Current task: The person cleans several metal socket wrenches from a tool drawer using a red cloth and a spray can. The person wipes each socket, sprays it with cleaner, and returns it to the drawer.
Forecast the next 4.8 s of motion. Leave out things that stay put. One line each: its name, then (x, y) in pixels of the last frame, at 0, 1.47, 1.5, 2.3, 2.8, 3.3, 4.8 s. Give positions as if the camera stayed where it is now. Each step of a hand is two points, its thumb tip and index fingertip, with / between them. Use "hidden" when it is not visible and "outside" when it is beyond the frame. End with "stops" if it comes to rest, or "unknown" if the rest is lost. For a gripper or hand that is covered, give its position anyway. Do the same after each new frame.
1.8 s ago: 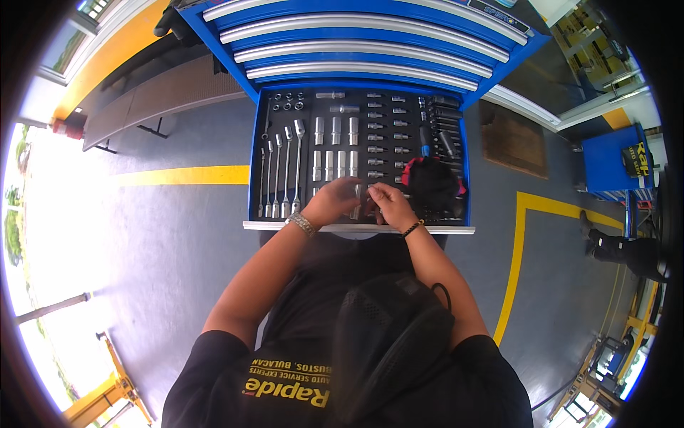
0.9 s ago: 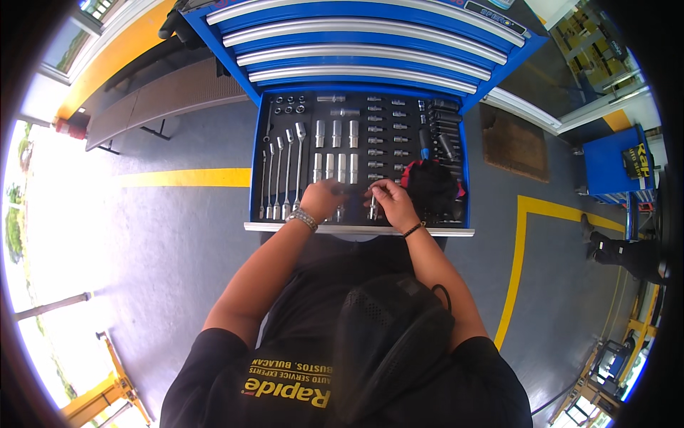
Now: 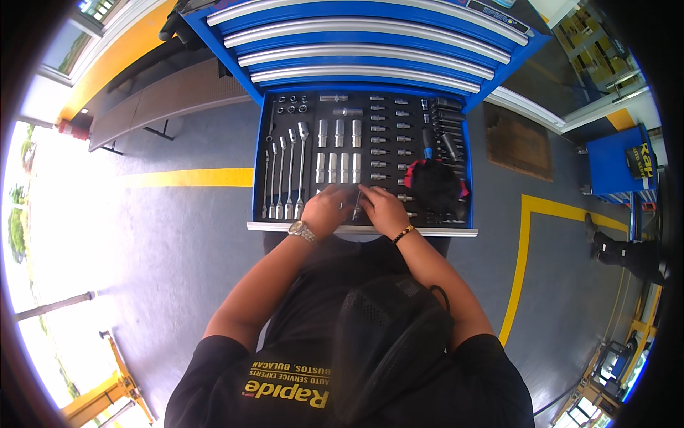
large chrome deep socket: (332, 167) (332, 167) (332, 167) (332, 167) (331, 168) (337, 169) (370, 208)
red, black and purple cloth: (436, 185) (436, 185) (436, 185) (436, 185) (436, 185) (432, 182) (392, 213)
left hand: (354, 208)/(350, 190) (333, 213)/(327, 191) (329, 208)/(323, 184) (332, 184)/(339, 153) (327, 158)/(329, 154) (342, 163)/(341, 152) (376, 205)/(363, 199)
right hand: (363, 203)/(362, 187) (428, 198)/(428, 194) (433, 198)/(433, 194) (449, 191)/(449, 188) (444, 190)/(444, 189) (438, 192)/(447, 182) (392, 217)/(385, 190)

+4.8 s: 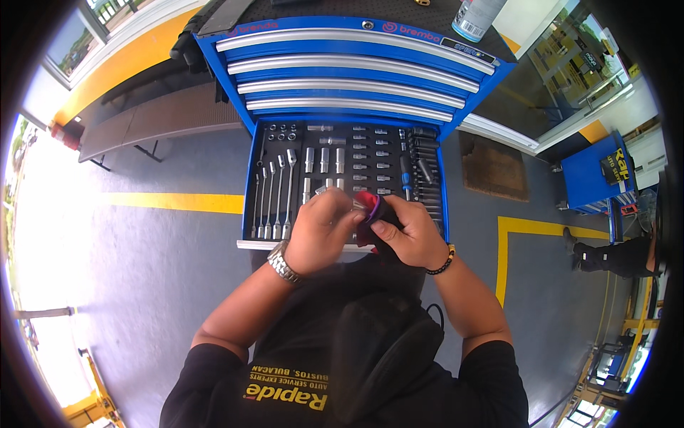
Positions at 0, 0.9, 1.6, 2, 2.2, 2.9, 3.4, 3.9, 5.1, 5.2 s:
large chrome deep socket: (359, 205) (369, 230) (395, 179) (378, 189) (392, 194) (408, 204) (395, 222) (382, 239) (381, 262) (383, 260)
red, black and purple cloth: (375, 219) (379, 232) (383, 213) (377, 229) (375, 236) (354, 231) (349, 223) (342, 221) (355, 271) (344, 251)
left hand: (360, 218)/(349, 212) (375, 251)/(362, 211) (383, 238)/(388, 203) (373, 241)/(376, 185) (376, 242)/(376, 190) (335, 206)/(358, 185) (357, 219)/(356, 188) (351, 227)/(353, 197) (357, 273)/(363, 246) (344, 253)/(354, 234)
right hand: (374, 227)/(367, 205) (385, 251)/(373, 211) (398, 215)/(398, 168) (450, 213)/(450, 172) (430, 226)/(438, 185) (409, 217)/(402, 184) (363, 251)/(371, 170) (375, 252)/(389, 226) (380, 256)/(380, 263) (374, 272)/(381, 258)

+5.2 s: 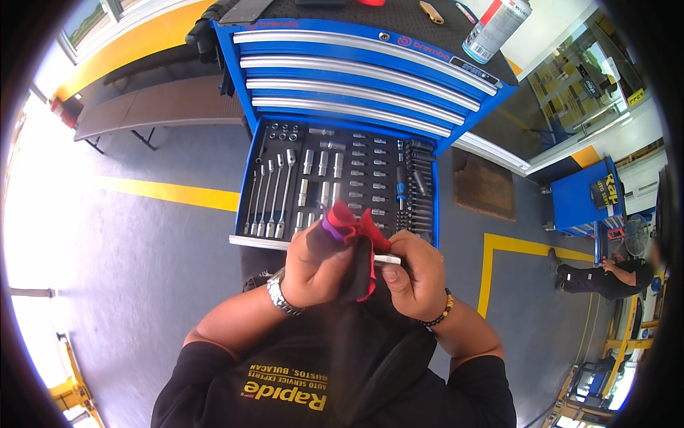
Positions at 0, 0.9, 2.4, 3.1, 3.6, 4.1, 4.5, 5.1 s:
large chrome deep socket: (385, 260) (433, 249) (536, 273) (337, 213) (315, 188) (314, 167) (307, 168) (308, 168)
red, black and purple cloth: (353, 246) (340, 243) (365, 251) (329, 231) (315, 199) (314, 173) stops
spray can with red nozzle: (497, 29) (497, 29) (497, 29) (499, 26) (445, 81) (349, 218) (341, 226) (344, 226)
left hand: (347, 252)/(357, 233) (325, 213)/(367, 215) (365, 210)/(380, 221) (311, 207)/(347, 207) (292, 175)/(315, 163) (285, 159)/(302, 143) stops
right hand: (376, 270)/(381, 258) (462, 235)/(423, 230) (572, 276)/(553, 235) (498, 10)/(537, 16) (451, 109)/(466, 47) (353, 237)/(342, 189) (346, 239)/(334, 193) (348, 240)/(334, 202)

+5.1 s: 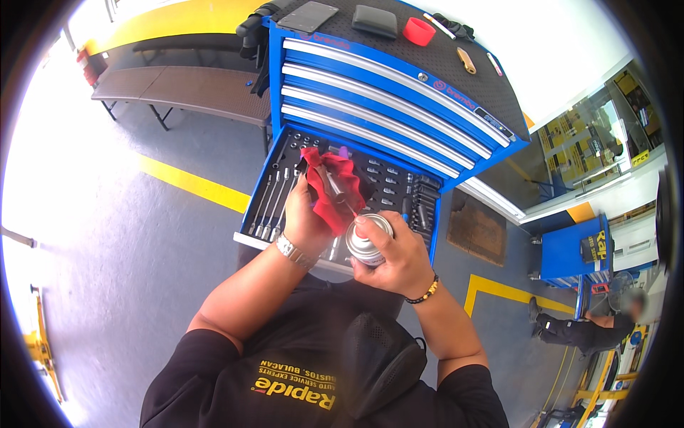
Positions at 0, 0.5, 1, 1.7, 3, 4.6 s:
red, black and purple cloth: (332, 188) (334, 191) (330, 194) (321, 196) (299, 227) (323, 241)
spray can with red nozzle: (370, 242) (368, 247) (368, 248) (367, 253) (513, 74) (513, 76)
left hand: (309, 167)/(329, 160) (313, 163)/(333, 161) (308, 167)/(332, 160) (301, 163)/(334, 155) (290, 196)/(309, 202) (318, 213)/(341, 218)
right hand: (358, 257)/(358, 220) (355, 264)/(353, 229) (358, 265)/(354, 230) (356, 271)/(348, 233) (510, 56)/(550, 58) (343, 234)/(348, 210)

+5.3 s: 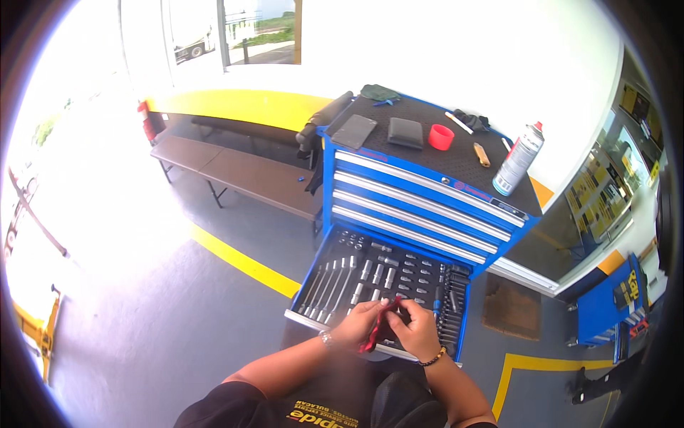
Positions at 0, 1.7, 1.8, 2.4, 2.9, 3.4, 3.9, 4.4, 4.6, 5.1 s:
large chrome deep socket: hidden (402, 331) (402, 333) (460, 316) (462, 317) (455, 320) (441, 327) (455, 313) (450, 319) (437, 332)
red, black and purple cloth: (381, 324) (383, 318) (383, 320) (395, 319) (384, 310) (427, 338) (416, 339) (376, 308) (367, 321) (398, 358)
left hand: (385, 298)/(397, 307) (395, 316)/(401, 303) (394, 320)/(397, 306) (387, 315)/(406, 302) (365, 312)/(387, 283) (419, 340)/(433, 314) (415, 336)/(415, 322) (360, 301)/(365, 270) (360, 324)/(352, 298) (400, 366)/(390, 386)
right hand: (389, 314)/(394, 305) (384, 332)/(401, 318) (385, 334)/(403, 320) (476, 301)/(459, 298) (481, 313)/(468, 309) (469, 310)/(460, 316) (441, 328)/(442, 319) (478, 310)/(463, 308) (466, 316)/(456, 313) (446, 327)/(435, 324)

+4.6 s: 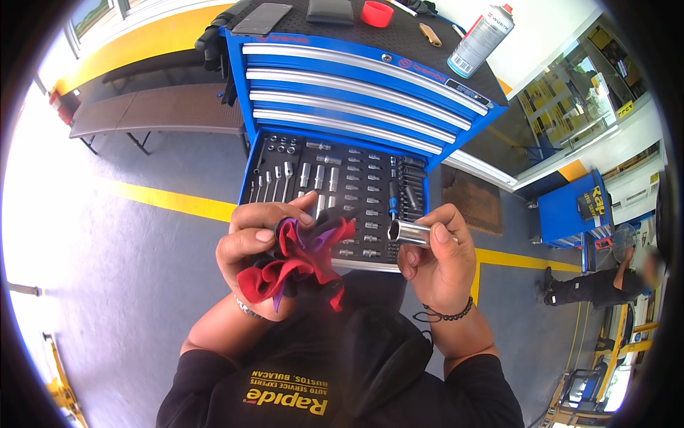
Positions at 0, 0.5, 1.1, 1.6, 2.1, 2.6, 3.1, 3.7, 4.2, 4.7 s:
large chrome deep socket: (419, 234) (406, 257) (399, 269) (400, 262) (420, 238) (368, 237) (344, 237) (330, 209) (313, 209) (313, 211)
red, black and purple cloth: (299, 262) (359, 300) (343, 319) (342, 290) (303, 236) (318, 235) (320, 250) (267, 248) stops
left hand: (291, 267)/(267, 233) (364, 306)/(357, 347) (348, 334)/(354, 312) (329, 289)/(350, 267) (282, 196)/(321, 196) (292, 199)/(318, 210) (305, 238)/(314, 224) (251, 234)/(258, 220) (255, 235)/(262, 223) (256, 236)/(265, 223)
right hand: (442, 229)/(426, 224) (417, 250)/(400, 244) (388, 285)/(395, 263) (384, 273)/(396, 231) (417, 253)/(407, 214) (351, 238)/(357, 209) (341, 239)/(340, 233) (324, 211)/(325, 204) (312, 202)/(320, 197) (308, 202)/(317, 197)

